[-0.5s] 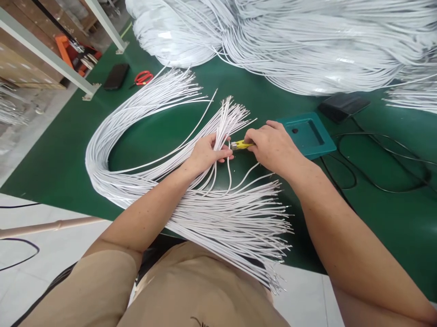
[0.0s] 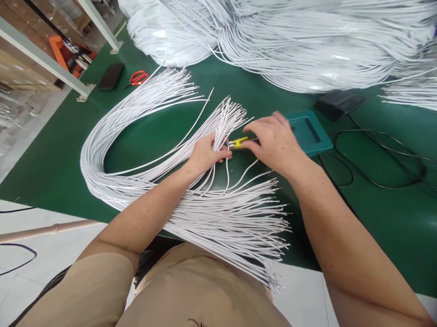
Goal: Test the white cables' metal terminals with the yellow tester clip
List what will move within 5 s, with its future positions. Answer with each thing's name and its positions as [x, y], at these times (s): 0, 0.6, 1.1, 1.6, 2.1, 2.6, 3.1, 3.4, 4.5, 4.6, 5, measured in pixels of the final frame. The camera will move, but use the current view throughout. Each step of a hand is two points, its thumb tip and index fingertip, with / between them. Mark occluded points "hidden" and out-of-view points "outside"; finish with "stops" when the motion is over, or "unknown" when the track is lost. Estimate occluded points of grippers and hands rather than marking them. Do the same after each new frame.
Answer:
bunch of white cables: [218, 138] [214, 136] [222, 133] [199, 122] [219, 135] [219, 136] [223, 138] [221, 136] [217, 137] stops
left hand: [232, 153]/[227, 142] [230, 150]/[225, 137] [231, 138]/[233, 140] [212, 122]/[211, 119] [237, 155]/[226, 147] [238, 154]/[228, 147] [240, 155]/[231, 151] [238, 153]/[233, 143] [231, 153]/[227, 141] stops
right hand: [250, 137]/[248, 132] [223, 170]/[222, 173] [218, 161]/[226, 175] [223, 174]/[229, 180] [234, 139]/[237, 144] [238, 138]/[247, 150] [241, 131]/[240, 146] [239, 135]/[236, 143] [253, 140]/[247, 145] [251, 140]/[247, 144] [266, 129]/[272, 114]

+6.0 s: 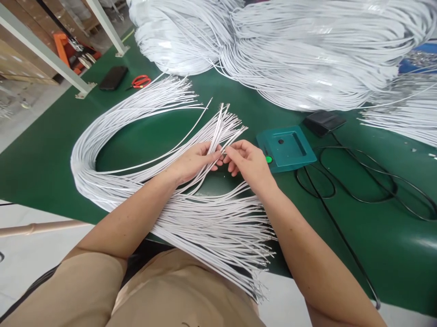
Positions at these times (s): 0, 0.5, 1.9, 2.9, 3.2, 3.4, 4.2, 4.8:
left hand: [226, 153]/[224, 154] [221, 147]/[218, 151] [230, 165]/[218, 157] [229, 159]/[230, 144] [226, 157]/[227, 146] [225, 157]/[223, 145] [224, 162]/[222, 151] [224, 151]/[217, 156]
right hand: [226, 148]/[229, 153] [218, 154]/[222, 162] [228, 140]/[227, 153] [226, 145]/[227, 150] [230, 149]/[227, 157] [237, 149]/[234, 147] [254, 142]/[256, 131] [207, 185]/[210, 189]

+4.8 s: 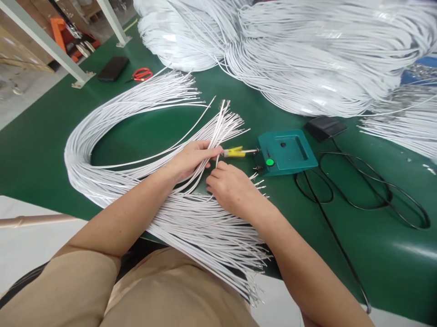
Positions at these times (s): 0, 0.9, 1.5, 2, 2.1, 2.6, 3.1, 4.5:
bunch of white cables: [215, 139] [215, 142] [220, 145] [218, 144] [221, 144] [216, 140] [216, 143] [223, 145]
left hand: [227, 150]/[219, 155] [232, 158]/[220, 154] [233, 164]/[220, 158] [233, 159]/[229, 145] [232, 159]/[233, 141] [225, 156]/[226, 144] [225, 160]/[223, 149] [232, 161]/[230, 155]
right hand: [207, 185]/[210, 189] [230, 147]/[226, 150] [233, 141]/[229, 152] [233, 143]/[229, 152] [231, 145]/[229, 152] [239, 150]/[236, 148] [246, 150]/[239, 152] [244, 137]/[244, 140]

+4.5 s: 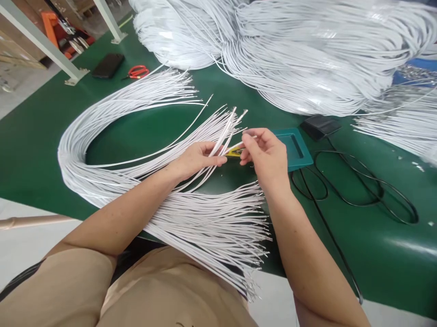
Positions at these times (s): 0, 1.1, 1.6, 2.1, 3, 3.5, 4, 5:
bunch of white cables: [220, 144] [208, 140] [212, 144] [212, 144] [210, 143] [209, 139] [211, 143] [210, 143]
left hand: [229, 159]/[227, 153] [230, 156]/[211, 152] [228, 160]/[213, 154] [227, 159]/[215, 154] [227, 155]/[227, 144] [222, 152]/[220, 141] [222, 158]/[218, 146] [223, 155]/[220, 148]
right hand: [241, 135]/[241, 139] [225, 146]/[223, 151] [229, 139]/[229, 155] [231, 139]/[228, 155] [231, 147]/[228, 155] [240, 149]/[237, 146] [240, 149]/[238, 150] [221, 164]/[219, 162]

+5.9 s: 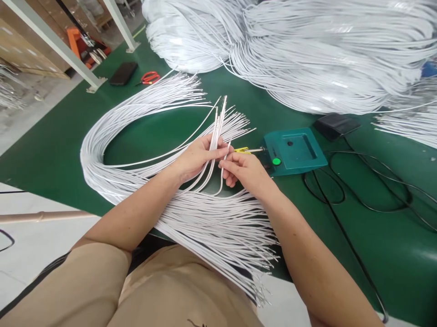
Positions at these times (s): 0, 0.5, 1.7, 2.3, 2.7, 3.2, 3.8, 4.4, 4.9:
bunch of white cables: [215, 138] [219, 144] [224, 143] [225, 144] [222, 142] [222, 143] [223, 146] [219, 142] [228, 142]
left hand: [230, 150]/[223, 147] [237, 163]/[223, 151] [239, 160]/[237, 144] [236, 157]/[235, 147] [232, 156]/[228, 147] [232, 158]/[226, 150] [231, 161]/[226, 153] [232, 156]/[228, 142] [235, 156]/[238, 152]
right hand: [221, 162]/[227, 171] [231, 149]/[232, 153] [238, 144]/[239, 154] [239, 149]/[236, 158] [249, 149]/[245, 150] [256, 149]/[249, 153] [261, 144]/[261, 134] [215, 182]/[218, 184] [238, 148]/[237, 154]

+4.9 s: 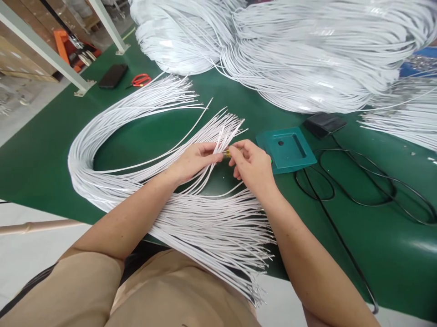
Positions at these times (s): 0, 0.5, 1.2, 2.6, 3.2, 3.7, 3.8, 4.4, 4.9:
bunch of white cables: [220, 144] [212, 144] [213, 148] [213, 145] stops
left hand: [226, 157]/[230, 153] [226, 156]/[218, 152] [230, 164]/[219, 155] [230, 158]/[225, 145] [227, 159]/[229, 144] [224, 160]/[222, 146] [223, 160]/[222, 146] stops
right hand: [229, 149]/[229, 155] [221, 151]/[228, 160] [231, 144]/[234, 149] [230, 144]/[227, 149] [233, 147]/[231, 150] [239, 151]/[236, 150] [241, 153]/[238, 152] [246, 147]/[243, 141] [233, 154]/[232, 150]

